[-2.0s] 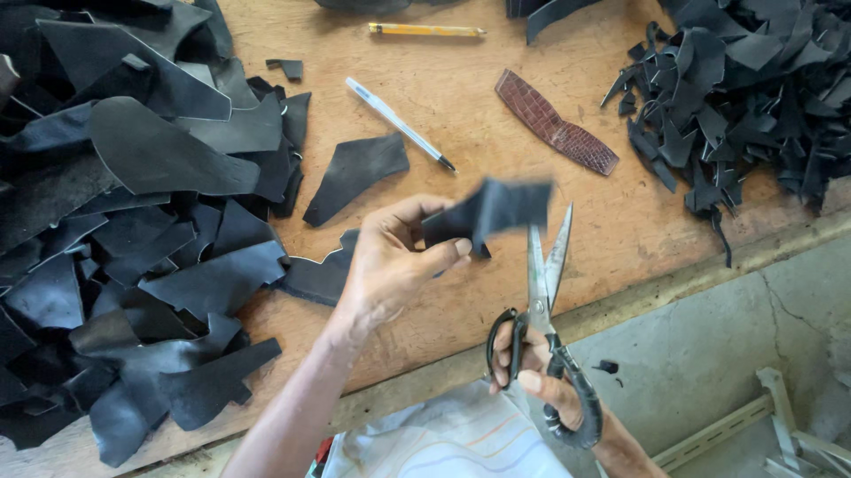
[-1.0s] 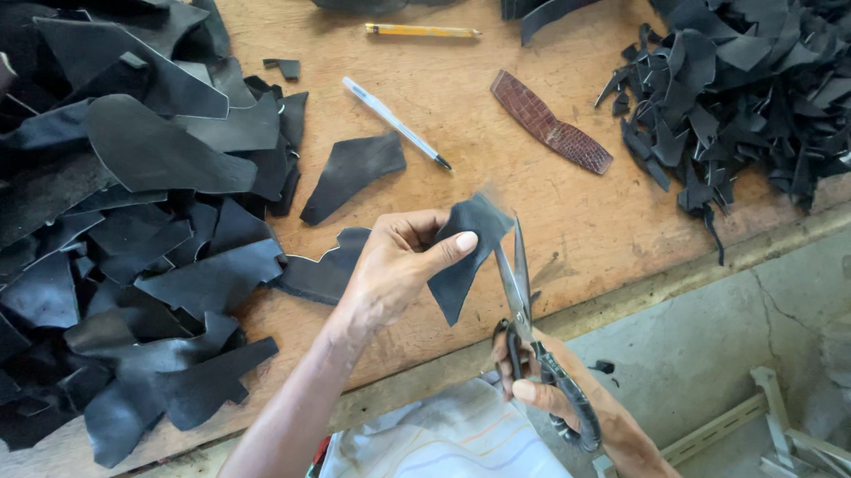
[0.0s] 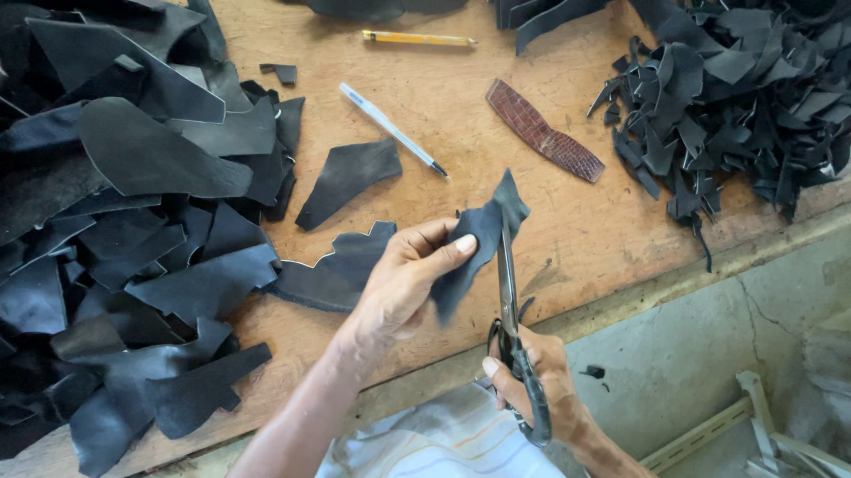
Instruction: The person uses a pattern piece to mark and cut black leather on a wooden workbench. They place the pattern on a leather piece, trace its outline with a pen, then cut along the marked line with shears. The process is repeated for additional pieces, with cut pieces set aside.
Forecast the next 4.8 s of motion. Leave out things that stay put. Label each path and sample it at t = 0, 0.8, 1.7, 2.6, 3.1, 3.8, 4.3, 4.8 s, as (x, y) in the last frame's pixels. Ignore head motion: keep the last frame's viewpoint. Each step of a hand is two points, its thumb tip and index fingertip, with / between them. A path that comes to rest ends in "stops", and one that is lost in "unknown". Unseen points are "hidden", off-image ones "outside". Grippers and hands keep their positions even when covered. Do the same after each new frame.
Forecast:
black-handled metal shears: (512, 329) (529, 326) (581, 235) (572, 234) (545, 325) (508, 324) stops
small angular black leather piece: (468, 255) (472, 258) (491, 244) (485, 223) (456, 196) (450, 202) stops
star-shaped black leather offcut: (511, 199) (507, 226) (498, 214) stops
left hand: (473, 242)/(484, 241) (490, 261)/(496, 247) (480, 243)/(446, 219) (488, 241)/(495, 217) (475, 223)/(462, 189) (467, 228)/(459, 202) stops
right hand: (489, 363)/(499, 369) (515, 367)/(534, 372) (537, 275)/(539, 255) (526, 279)/(536, 265) (521, 366)/(532, 362) (489, 359)/(502, 362) stops

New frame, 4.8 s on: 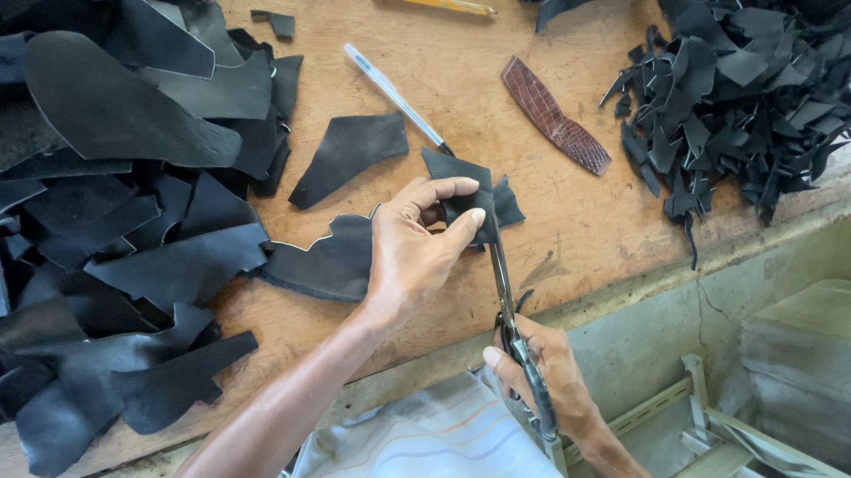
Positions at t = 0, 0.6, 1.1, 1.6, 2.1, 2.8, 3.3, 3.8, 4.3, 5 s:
small angular black leather piece: (464, 190) (465, 187) (465, 186) (467, 188) (476, 192) (482, 201) (483, 203) (480, 200) (486, 204) (490, 208)
left hand: (479, 216)/(476, 188) (478, 211)/(475, 184) (480, 210)/(476, 183) (481, 211)/(475, 176) (490, 221)/(486, 186) (495, 227)/(491, 189) (493, 229)/(491, 192) (492, 224)/(489, 186) (494, 230)/(493, 192) (498, 235)/(499, 197)

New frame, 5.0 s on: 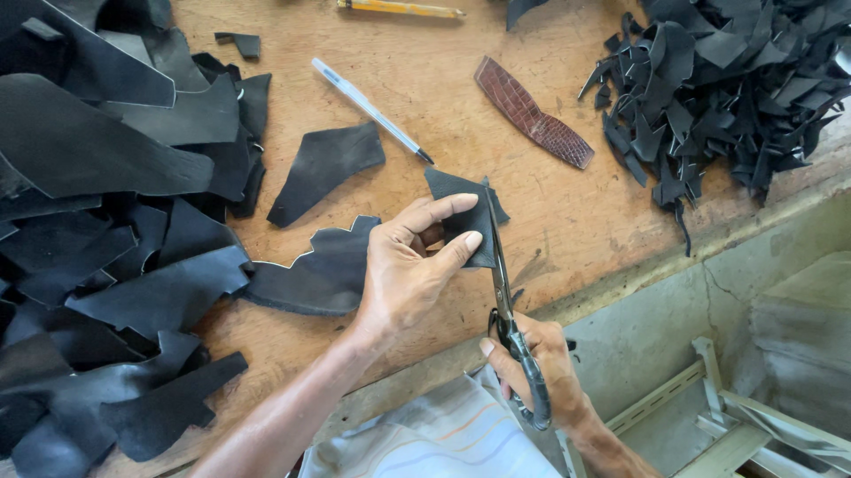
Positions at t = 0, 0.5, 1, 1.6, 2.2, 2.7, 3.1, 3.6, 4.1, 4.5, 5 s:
black-handled metal shears: (505, 309) (509, 310) (510, 304) (563, 186) stops
small angular black leather piece: (465, 214) (465, 217) (471, 224) (456, 301) (428, 284) (434, 275) (406, 298) stops
scalloped black leather piece: (318, 272) (318, 272) (318, 272) (318, 272) (318, 272) (328, 279) (331, 280) (329, 271) (372, 253) (404, 168) (399, 162)
left hand: (475, 240)/(475, 202) (478, 243)/(479, 205) (487, 254)/(486, 213) (463, 329)/(468, 288) (444, 322)/(436, 272) (339, 342)/(342, 299) (343, 323)/(339, 301) (362, 314)/(338, 303) (369, 303)/(353, 278) (407, 233)/(393, 190) (404, 224)/(358, 141)
right hand: (486, 344)/(496, 358) (491, 343)/(504, 360) (494, 337)/(505, 348) (552, 231)/(567, 193) (448, 299)/(442, 265) (453, 274)/(448, 248) (422, 292)/(419, 274) (416, 289)/(419, 266) (559, 251)/(599, 214) (555, 252)/(601, 213) (552, 258)/(584, 227)

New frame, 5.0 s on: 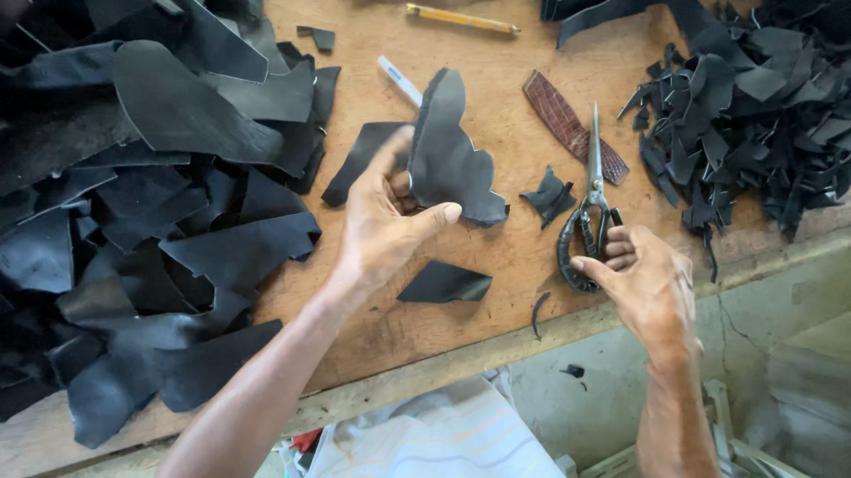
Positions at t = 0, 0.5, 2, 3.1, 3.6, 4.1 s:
black-handled metal shears: (596, 200) (552, 308) (515, 312) (503, 306) stops
scalloped black leather piece: (449, 157) (430, 140) (443, 162) (452, 168) stops
left hand: (454, 210)/(420, 130) (443, 198)/(432, 147) (449, 211)/(451, 182) (456, 224)/(455, 171) stops
right hand: (583, 265)/(616, 238) (538, 362)/(532, 333) (511, 353)/(503, 356) (492, 345)/(487, 337) stops

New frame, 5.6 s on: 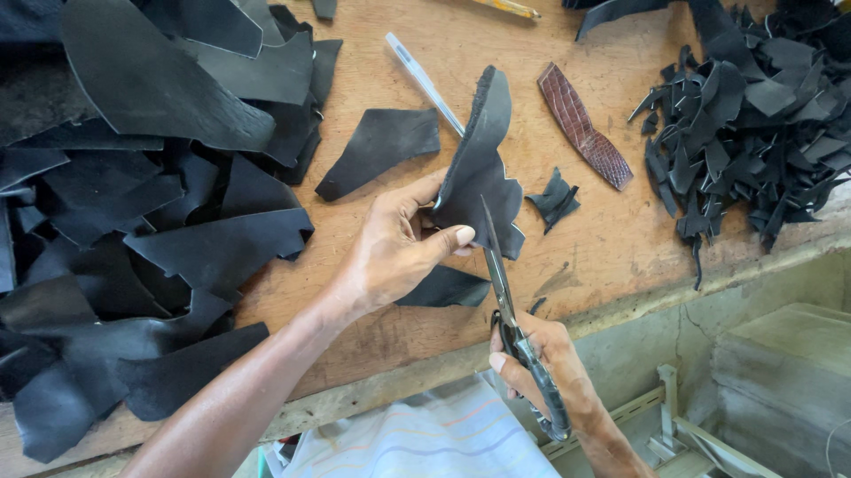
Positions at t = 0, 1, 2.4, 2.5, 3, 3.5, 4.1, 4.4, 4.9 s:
scalloped black leather piece: (480, 173) (495, 191) (499, 192) (498, 194) (484, 193) (474, 188) (472, 187) (472, 183) (472, 177)
left hand: (470, 235)/(477, 171) (481, 251)/(492, 176) (488, 257)/(499, 179) (486, 258)/(497, 180) (485, 248)/(464, 182) (481, 239)/(487, 240) (477, 236)/(482, 245) (478, 234)/(482, 243) (473, 229)/(477, 238)
right hand: (493, 358)/(497, 352) (499, 364)/(496, 342) (501, 368)/(501, 343) (499, 366)/(502, 342) (495, 362)/(499, 338) (496, 356)/(494, 336) (494, 349)/(493, 335) (490, 344)/(493, 339) (491, 341)/(495, 341)

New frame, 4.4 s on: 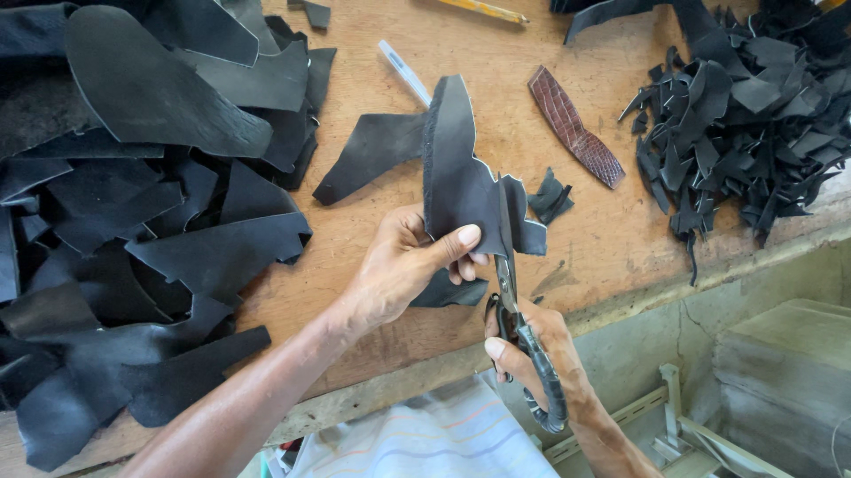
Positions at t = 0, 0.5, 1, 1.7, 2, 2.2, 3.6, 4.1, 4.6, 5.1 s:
scalloped black leather piece: (467, 183) (466, 177) (463, 182) (458, 182) (458, 182) (457, 181) (463, 197) (467, 197) (468, 199) (459, 201)
left hand: (473, 233)/(478, 242) (469, 228)/(473, 237) (468, 225)/(466, 182) (461, 215)/(466, 185) (460, 212)/(466, 182) (459, 215)/(464, 184) (465, 222)/(475, 198) (467, 225)/(479, 210) (471, 226)/(484, 214) (459, 206)/(470, 211)

